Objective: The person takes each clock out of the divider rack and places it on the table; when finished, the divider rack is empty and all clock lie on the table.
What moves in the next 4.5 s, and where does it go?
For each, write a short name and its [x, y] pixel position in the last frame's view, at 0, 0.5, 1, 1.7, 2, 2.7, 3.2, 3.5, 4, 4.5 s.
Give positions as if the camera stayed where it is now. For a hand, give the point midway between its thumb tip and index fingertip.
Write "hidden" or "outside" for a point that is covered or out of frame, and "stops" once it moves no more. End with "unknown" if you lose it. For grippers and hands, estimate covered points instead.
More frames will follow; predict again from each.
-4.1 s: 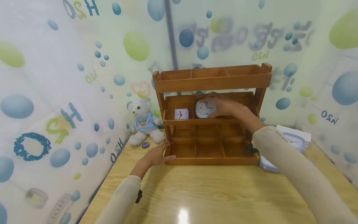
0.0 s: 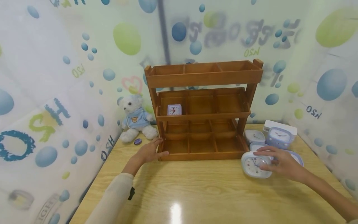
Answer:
rounded light blue clock: [257, 165] [256, 171] [257, 176] stops
right hand: [255, 161] [256, 167] [257, 170] [257, 167] [252, 156] [226, 129] [203, 114] [186, 107] [172, 106] [171, 109]

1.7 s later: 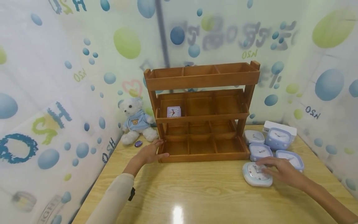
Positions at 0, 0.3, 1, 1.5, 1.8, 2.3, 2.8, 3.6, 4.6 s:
small square lilac clock: [174, 112] [174, 112] [174, 112] [174, 112] [174, 112] [174, 112] [174, 111] [176, 107] [218, 141]
right hand: [257, 167] [251, 157] [225, 130] [201, 115] [184, 109] [171, 108] [170, 111] [173, 104] [217, 138]

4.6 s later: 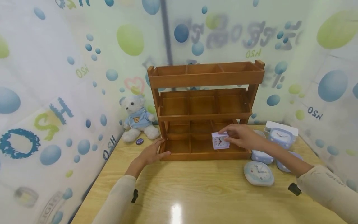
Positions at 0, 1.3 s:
small square lilac clock: [220, 141] [235, 169]
right hand: [220, 137] [232, 164]

